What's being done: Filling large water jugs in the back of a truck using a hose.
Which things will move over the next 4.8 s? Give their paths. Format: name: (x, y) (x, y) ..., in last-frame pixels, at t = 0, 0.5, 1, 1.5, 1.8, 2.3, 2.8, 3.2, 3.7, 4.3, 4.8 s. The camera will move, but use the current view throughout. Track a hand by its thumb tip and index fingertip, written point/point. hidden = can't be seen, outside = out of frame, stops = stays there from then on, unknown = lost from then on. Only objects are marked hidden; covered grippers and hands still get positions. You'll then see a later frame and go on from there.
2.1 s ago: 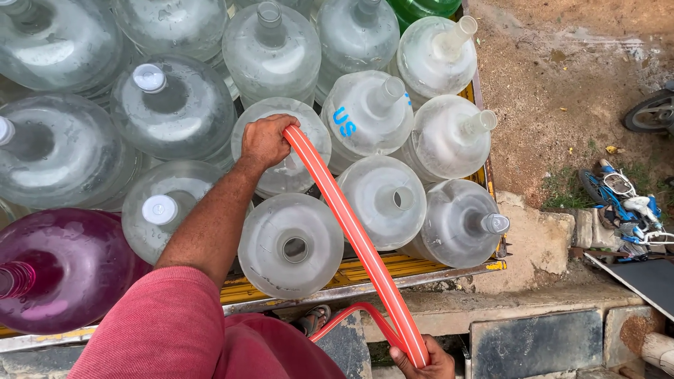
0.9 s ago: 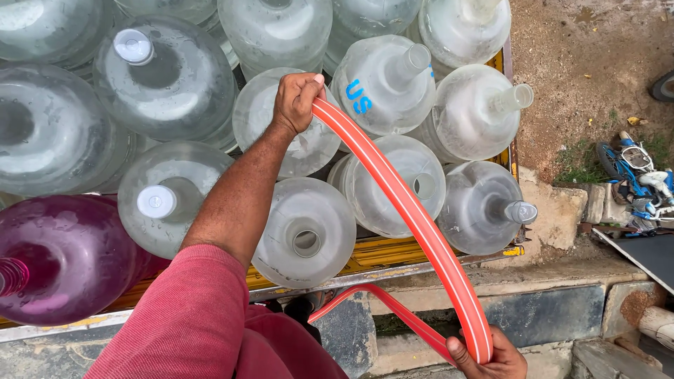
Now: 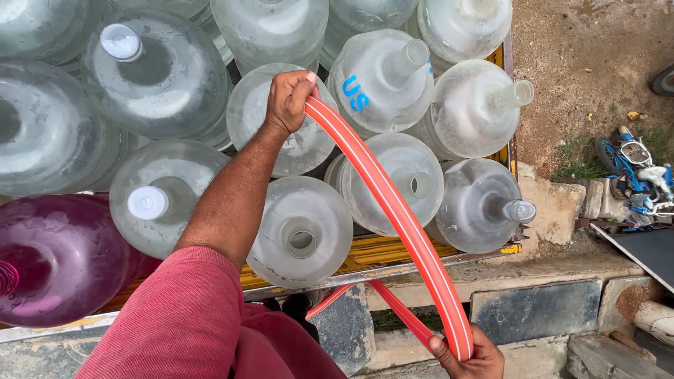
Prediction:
right hand: (436, 337)/(444, 329) (427, 338)/(434, 328) (428, 338)/(436, 329) (426, 339)/(434, 331) (426, 338)/(435, 332) (427, 339)/(435, 332) (426, 340)/(433, 332) (424, 341)/(431, 332) (422, 342)/(429, 334) stops

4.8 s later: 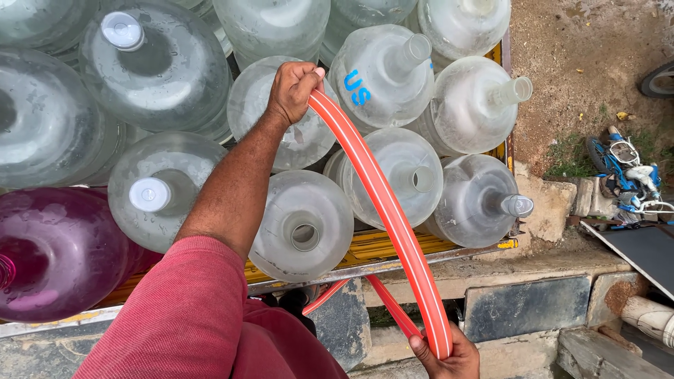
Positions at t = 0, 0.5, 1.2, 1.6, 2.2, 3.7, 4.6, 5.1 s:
orange hose with white stripes: (392, 211) (389, 212) (390, 210) (389, 210) (374, 216) (325, 223) (328, 230) (334, 227)
left hand: (319, 71)/(317, 94) (318, 70)/(315, 93) (319, 69)/(315, 91) (318, 69)/(316, 92) (308, 72)/(304, 92) (305, 111)/(294, 87) (283, 205)/(278, 192) (278, 171)/(278, 150)
right hand: (415, 337)/(423, 325) (413, 338)/(420, 326) (412, 337)/(420, 321) (410, 335)/(418, 320) (395, 339)/(402, 328) (342, 324)/(350, 312) (349, 321)/(356, 317) (353, 315)/(355, 310)

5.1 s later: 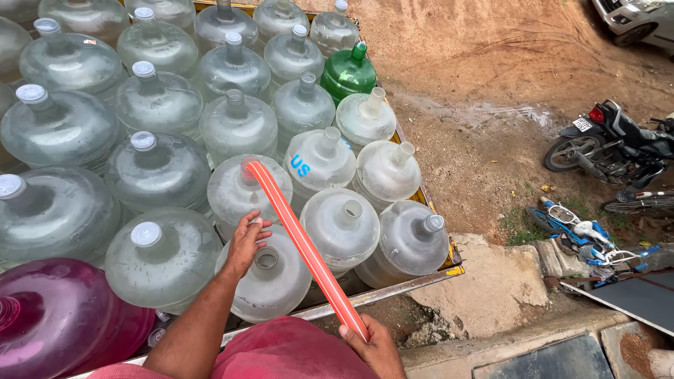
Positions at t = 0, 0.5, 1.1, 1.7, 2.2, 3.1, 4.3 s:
left hand: (261, 223)/(261, 214) (284, 185)/(262, 171) (294, 204)/(267, 185) (291, 203)/(260, 189) (285, 202)/(263, 194) stops

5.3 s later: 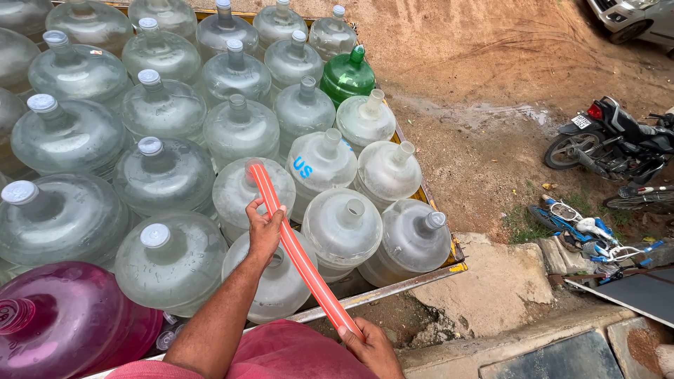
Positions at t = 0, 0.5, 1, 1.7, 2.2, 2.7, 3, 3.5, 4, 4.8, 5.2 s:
left hand: (282, 210)/(263, 201) (283, 208)/(263, 200) (284, 207)/(265, 200) (287, 187)/(263, 176) (282, 175)/(262, 171) (279, 188)/(253, 175) stops

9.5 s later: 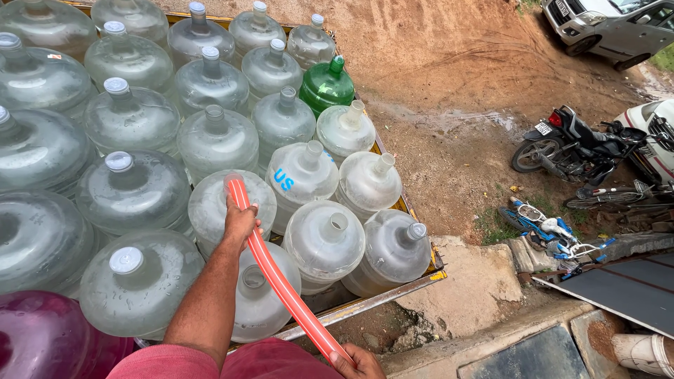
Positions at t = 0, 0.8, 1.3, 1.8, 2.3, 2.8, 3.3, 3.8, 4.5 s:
orange hose with white stripes: (270, 268) (270, 269) (271, 268) (272, 270) (273, 275) (294, 270) (304, 261) (311, 257) (315, 247)
left hand: (255, 208)/(229, 192) (256, 208)/(229, 191) (257, 208)/(230, 192) (256, 208)/(229, 193) (254, 207)/(227, 192) (260, 205)/(232, 196) (274, 209)/(241, 192) (275, 208)/(243, 186) (279, 203)/(239, 181)
right hand: (334, 351)/(335, 360) (332, 352)/(334, 363) (336, 353)/(335, 362) (337, 353)/(336, 359) (336, 357)/(335, 364) (351, 367)/(358, 357) (365, 359)/(371, 343) (376, 359)/(379, 341) (380, 354)/(385, 335)

